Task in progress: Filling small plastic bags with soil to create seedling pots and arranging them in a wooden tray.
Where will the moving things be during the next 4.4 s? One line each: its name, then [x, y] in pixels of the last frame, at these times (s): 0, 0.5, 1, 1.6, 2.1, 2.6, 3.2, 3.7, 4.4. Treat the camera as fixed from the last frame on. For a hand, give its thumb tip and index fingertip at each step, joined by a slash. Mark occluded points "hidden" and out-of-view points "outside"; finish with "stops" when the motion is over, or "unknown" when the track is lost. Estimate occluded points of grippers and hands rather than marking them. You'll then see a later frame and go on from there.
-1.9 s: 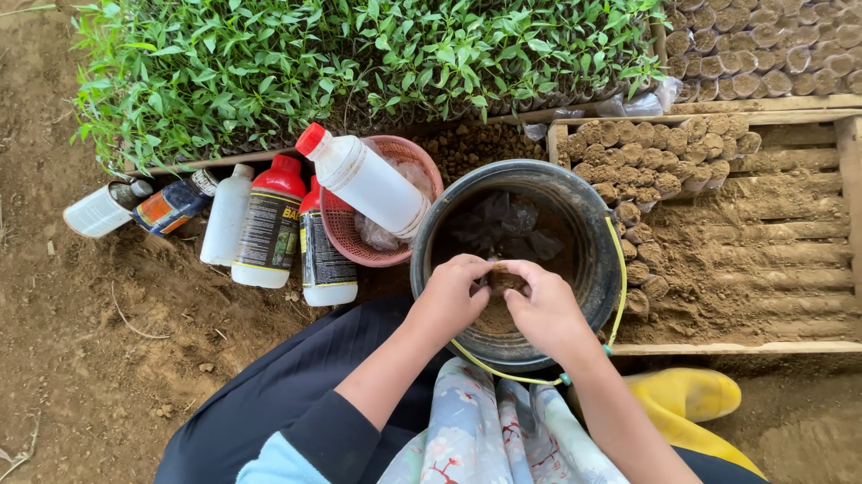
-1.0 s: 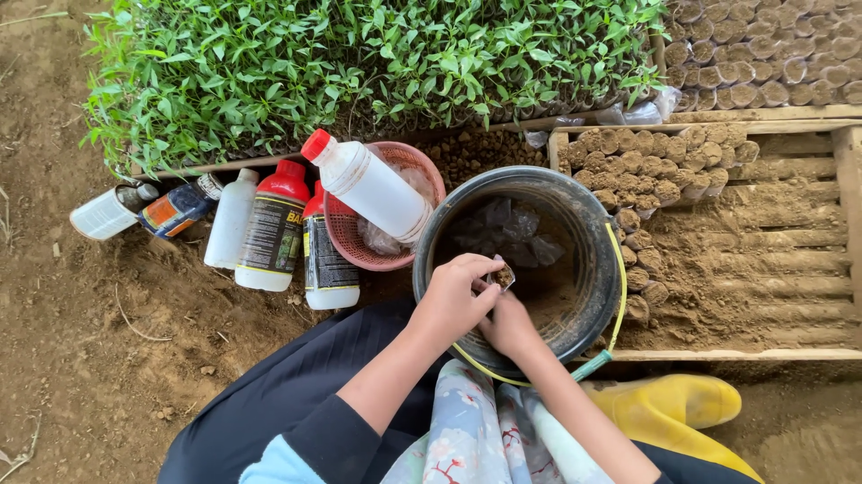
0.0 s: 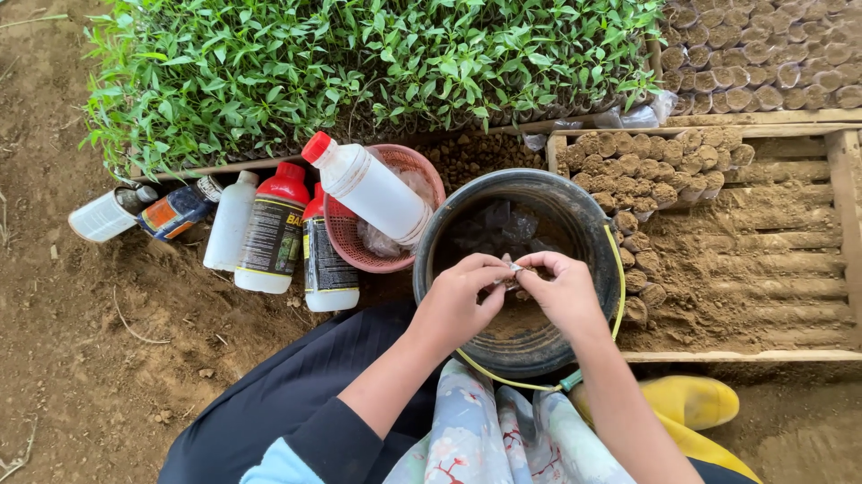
small clear plastic seedling bag: [510, 274] [517, 299] [514, 300] [506, 298] [508, 294] [507, 290] [509, 283] [506, 284] [499, 289]
left hand: [498, 289]/[513, 274] [505, 311]/[527, 259] [518, 325]/[519, 303] [501, 311]/[504, 300] [504, 310]/[510, 287] [502, 305]/[507, 286] [508, 300]/[521, 258] [502, 301]/[510, 274] [499, 300]/[506, 289]
right hand: [519, 277]/[516, 264] [527, 284]/[521, 277] [538, 289]/[529, 275] [538, 312]/[511, 294] [557, 328]/[517, 290] [558, 329]/[520, 293] [507, 312]/[501, 302] [515, 320]/[509, 309] [531, 302]/[502, 281]

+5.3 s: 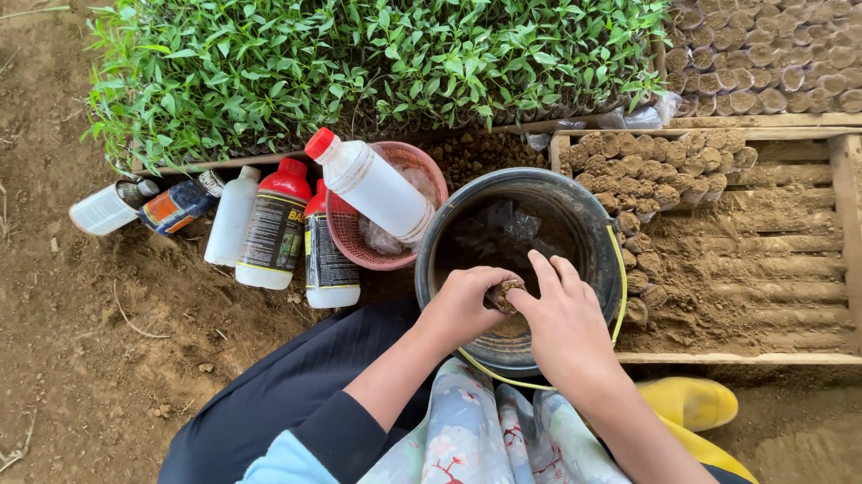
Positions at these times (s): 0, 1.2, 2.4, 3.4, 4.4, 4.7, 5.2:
left hand: [516, 306]/[519, 286] [509, 312]/[517, 280] [517, 317]/[525, 288] [524, 306]/[530, 276] [503, 309]/[509, 280] stops
right hand: [552, 319]/[516, 301] [484, 321]/[486, 314] [568, 320]/[521, 297] [496, 306]/[499, 302] [567, 321]/[524, 293] [545, 331]/[507, 294] [568, 298]/[532, 281]

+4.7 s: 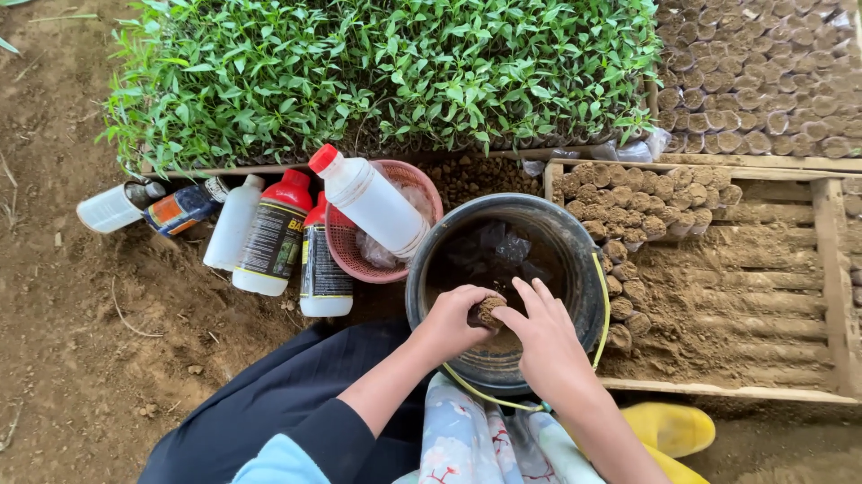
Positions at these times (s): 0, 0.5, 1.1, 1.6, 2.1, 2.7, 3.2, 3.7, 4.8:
small clear plastic seedling bag: [489, 312] [488, 309] [486, 305] [487, 299] [487, 300] [474, 298] [541, 316] [613, 329] [612, 335]
left hand: [489, 334]/[499, 302] [488, 328]/[496, 298] [489, 324]/[497, 294] [489, 318]/[495, 290] [483, 321]/[488, 290] [487, 321]/[489, 270] [538, 337]/[545, 279] [591, 346]/[603, 284] [519, 370]/[519, 301]
right hand: [533, 350]/[498, 312] [556, 318]/[523, 301] [476, 330]/[485, 327] [526, 307]/[517, 280] [527, 322]/[494, 272] [495, 333]/[478, 287] [554, 349]/[562, 296] [605, 352]/[613, 313] [601, 349]/[610, 331]

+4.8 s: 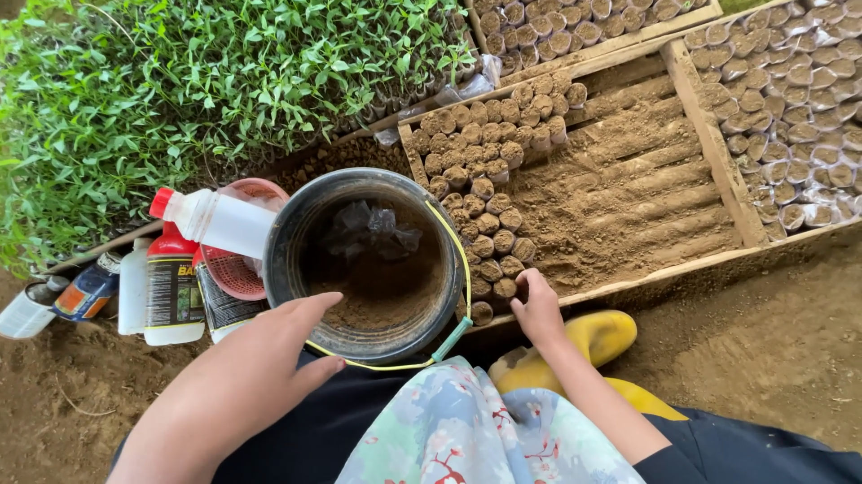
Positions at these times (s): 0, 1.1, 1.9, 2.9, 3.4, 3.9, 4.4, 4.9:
small clear plastic seedling bag: hidden hidden [394, 277] [390, 295] [383, 298] [393, 296] [388, 294] [385, 295]
left hand: [332, 366]/[330, 299] [340, 288]/[343, 271] [354, 271]/[353, 261] [369, 317]/[369, 284] [365, 307]/[370, 284] [369, 303]/[372, 288] [378, 313]/[367, 275] [370, 307]/[368, 281]
right hand: [518, 304]/[520, 284] [397, 285]/[392, 256] [418, 282]/[409, 269] [404, 307]/[406, 268] [387, 308]/[386, 297] [403, 302]/[403, 291] [389, 308]/[398, 289] [397, 298]/[402, 278]

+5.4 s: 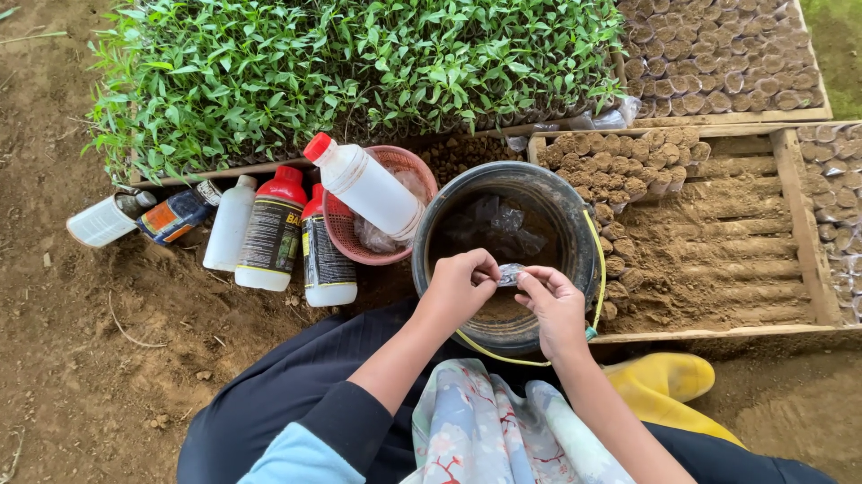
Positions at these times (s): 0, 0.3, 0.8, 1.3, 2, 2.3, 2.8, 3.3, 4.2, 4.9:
small clear plastic seedling bag: [509, 274] [504, 277] [496, 279] [483, 276] [488, 279] [485, 274] [487, 274] [485, 277] [486, 278] [496, 279]
left hand: [490, 284]/[496, 281] [487, 284]/[500, 284] [480, 284]/[491, 274] [468, 285]/[476, 275] [477, 290]/[482, 268] [478, 287]/[483, 265] [481, 287]/[491, 268] [478, 285]/[486, 264] [479, 285]/[487, 262] [482, 298]/[502, 243]
right hand: [519, 278]/[521, 272] [508, 275]/[516, 275] [516, 306]/[525, 292] [491, 308]/[485, 297] [491, 299]/[480, 263] [531, 290]/[508, 259] [471, 308]/[477, 302] [513, 290]/[510, 266] [499, 280]/[510, 251] [513, 272]/[503, 258]

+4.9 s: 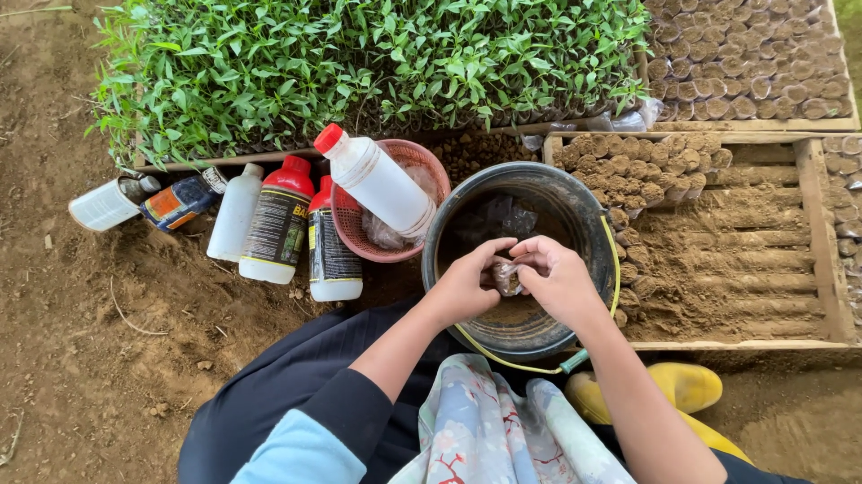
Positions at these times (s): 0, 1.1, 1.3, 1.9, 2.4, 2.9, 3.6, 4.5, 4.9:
left hand: [490, 295]/[513, 241] [507, 291]/[508, 261] [506, 293]/[510, 262] [500, 292]/[509, 264] [496, 289]/[503, 274] [495, 293]/[506, 269] [500, 289]/[505, 266] [508, 292]/[509, 263] [506, 295]/[505, 269]
right hand: [522, 270]/[513, 255] [495, 299]/[505, 299] [482, 302]/[486, 295] [535, 280]/[532, 251] [521, 285]/[493, 262] [498, 290]/[501, 279] [516, 302]/[520, 294] [496, 297]/[495, 293] [533, 281]/[531, 259]

